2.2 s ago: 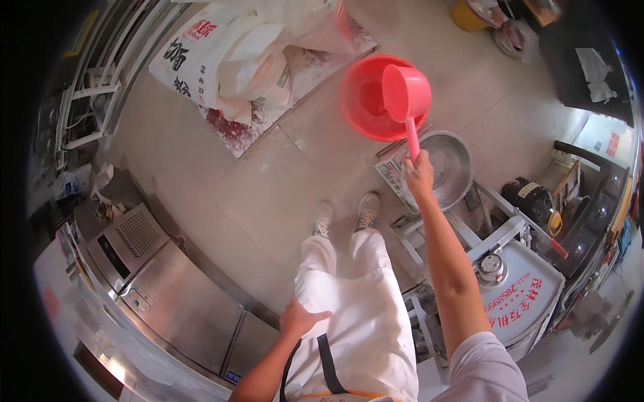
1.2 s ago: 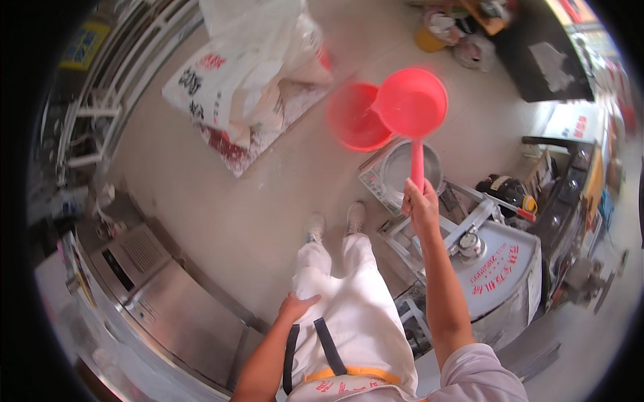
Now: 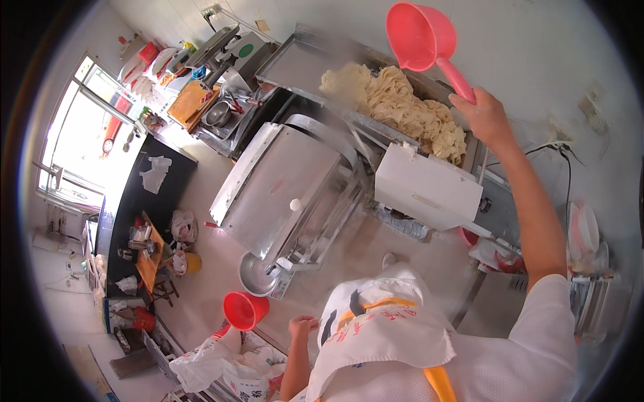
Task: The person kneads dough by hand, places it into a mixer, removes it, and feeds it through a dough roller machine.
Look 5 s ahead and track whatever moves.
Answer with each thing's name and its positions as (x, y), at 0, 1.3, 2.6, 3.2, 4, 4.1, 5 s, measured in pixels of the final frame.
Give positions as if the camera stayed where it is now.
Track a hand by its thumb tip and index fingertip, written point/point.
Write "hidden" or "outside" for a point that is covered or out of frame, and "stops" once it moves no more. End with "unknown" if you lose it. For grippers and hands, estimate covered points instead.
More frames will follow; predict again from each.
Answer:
pink plastic water ladle: (423, 40) (402, 12) (401, 23) (367, 15) (194, 274) (192, 286) (225, 316)
left hand: (316, 318)/(313, 318) (338, 240)/(335, 238) (335, 245)/(332, 243) (331, 281)/(328, 280) (309, 315)/(311, 314) (302, 312)/(307, 309) (256, 319)/(261, 321)
right hand: (454, 98)/(469, 106) (475, 117)/(485, 123) (468, 131)/(476, 137) (425, 100)/(437, 101) (312, 244)/(315, 254) (298, 257)/(303, 266) (322, 312)/(328, 314)

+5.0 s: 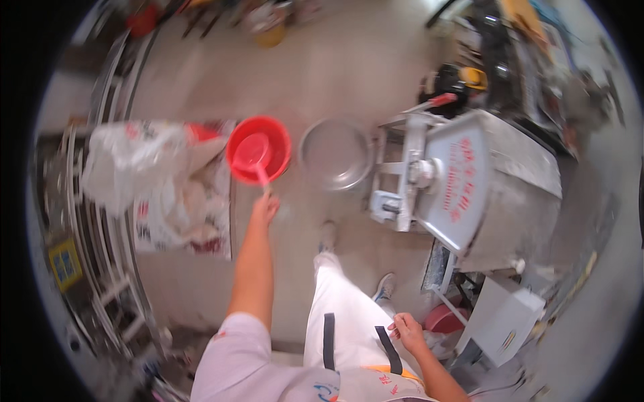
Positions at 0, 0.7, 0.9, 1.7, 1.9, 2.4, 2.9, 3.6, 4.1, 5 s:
pink plastic water ladle: (253, 154) (281, 147) stops
pale yellow dough: (569, 294) (569, 294) (569, 294) (558, 300) (552, 293) (554, 296) (556, 303) (554, 291) (554, 293) (552, 286)
left hand: (271, 188)/(275, 196) (498, 312)/(497, 307) (572, 295)/(575, 292) (582, 274)/(585, 250) (575, 267)/(575, 253) (577, 270)/(578, 256) (570, 286)/(571, 275) (568, 288)/(569, 277) stops
right hand: (399, 319)/(395, 321) (454, 354)/(452, 352) (472, 358)/(471, 355) (506, 384)/(504, 384) (531, 398)/(533, 401) (537, 398)/(543, 398) (548, 390)/(549, 391) (542, 294)/(536, 293) (544, 296)/(540, 293) (547, 283)/(541, 282)

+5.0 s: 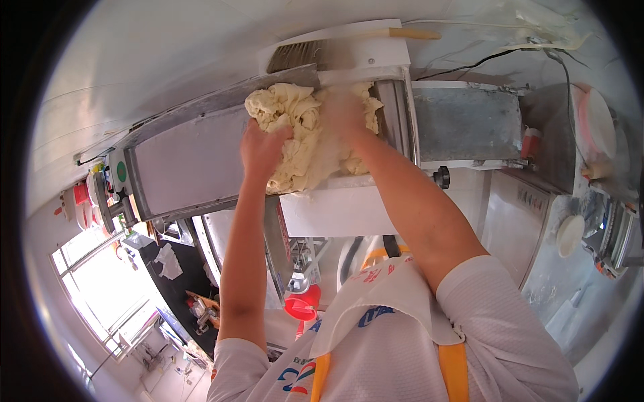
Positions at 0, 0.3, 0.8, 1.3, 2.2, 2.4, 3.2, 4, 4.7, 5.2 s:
pale yellow dough: (310, 135) (306, 133) (315, 129) (314, 135) (313, 131) (319, 133) (336, 128) (340, 125) (341, 117) (340, 118)
left hand: (287, 131)/(271, 123) (281, 127)/(265, 126) (292, 123)/(269, 121) (295, 125)/(291, 124) (295, 122)/(269, 105) (312, 107)/(282, 90) (315, 116)/(292, 97) (335, 142)/(316, 133) (337, 140)/(323, 131) (341, 138)/(323, 129)
right hand: (327, 97)/(333, 105) (339, 122)/(333, 131) (334, 135)/(334, 139) (303, 92)/(301, 100) (325, 104)/(325, 106) (324, 102)/(325, 104) (315, 179)/(316, 177) (362, 169)/(366, 168) (350, 128)/(353, 132) (356, 128)/(357, 127)

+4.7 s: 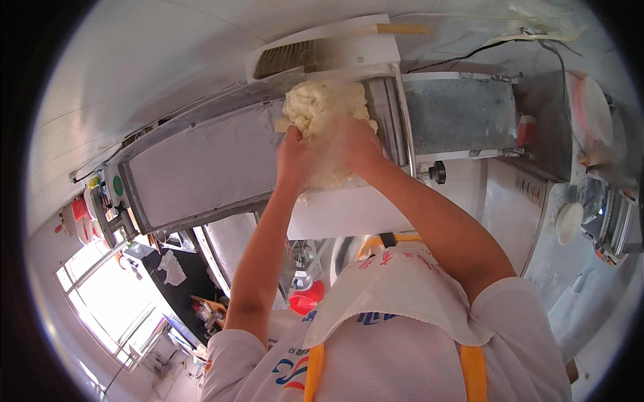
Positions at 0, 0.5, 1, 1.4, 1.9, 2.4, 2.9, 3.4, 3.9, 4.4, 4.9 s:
pale yellow dough: (327, 122) (326, 122) (329, 121) (329, 128) (327, 130) (333, 125) (333, 123) (335, 125) (317, 143) (322, 139) (428, 116)
left hand: (324, 146)/(309, 137) (328, 143)/(310, 135) (326, 107)/(289, 108) (326, 106)/(288, 107) (277, 146)/(273, 145) (258, 152)/(258, 157) (325, 112)/(311, 116) (321, 102)/(308, 114) (322, 107)/(314, 119) (324, 110)/(315, 121) (332, 107)/(321, 117)
right hand: (336, 133)/(340, 136) (343, 131)/(345, 130) (343, 128)/(347, 128) (354, 126)/(358, 131) (343, 146)/(359, 130) (351, 142)/(363, 126) (342, 143)/(355, 133) (439, 113)/(440, 108) (372, 127)/(377, 121) (403, 125)/(414, 120) (458, 132)/(470, 119)

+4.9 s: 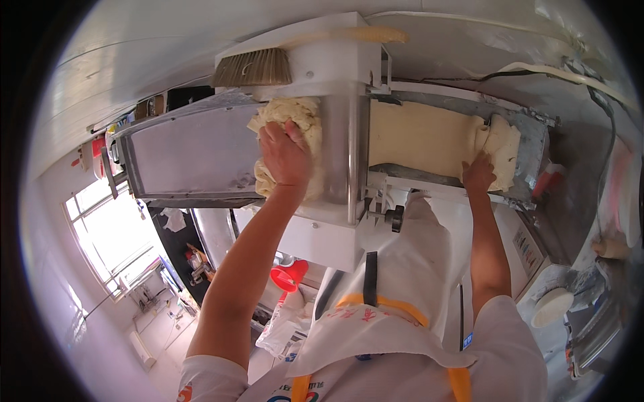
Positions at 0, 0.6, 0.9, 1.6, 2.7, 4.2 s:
pale yellow dough: (422, 141) (413, 147) (421, 157) (421, 164) (429, 139) (443, 146)
left hand: (293, 122)/(283, 131) (297, 122)/(289, 127) (269, 174)/(263, 169) (286, 130)/(289, 133) (430, 266)/(438, 268) (380, 159)/(372, 161)
right hand: (466, 161)/(484, 150) (458, 181)/(466, 175) (473, 214)/(478, 210) (469, 228)/(471, 223) (491, 140)/(499, 136) (553, 158)/(542, 147)

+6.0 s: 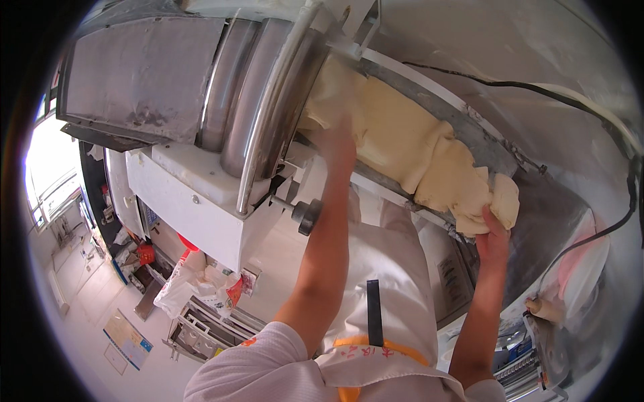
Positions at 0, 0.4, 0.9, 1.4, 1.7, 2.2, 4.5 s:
pale yellow dough: (410, 147) (404, 149) (405, 153) (458, 214) (527, 208) (502, 252) hidden
left hand: (346, 119)/(338, 112) (404, 204)/(417, 186) (433, 233)/(452, 217) (386, 209)/(396, 214) (404, 183)/(438, 173) (395, 174)/(419, 156) unknown
right hand: (487, 209)/(494, 190) (462, 189)/(456, 171) (468, 209)/(461, 184) (562, 290)/(558, 234) unknown

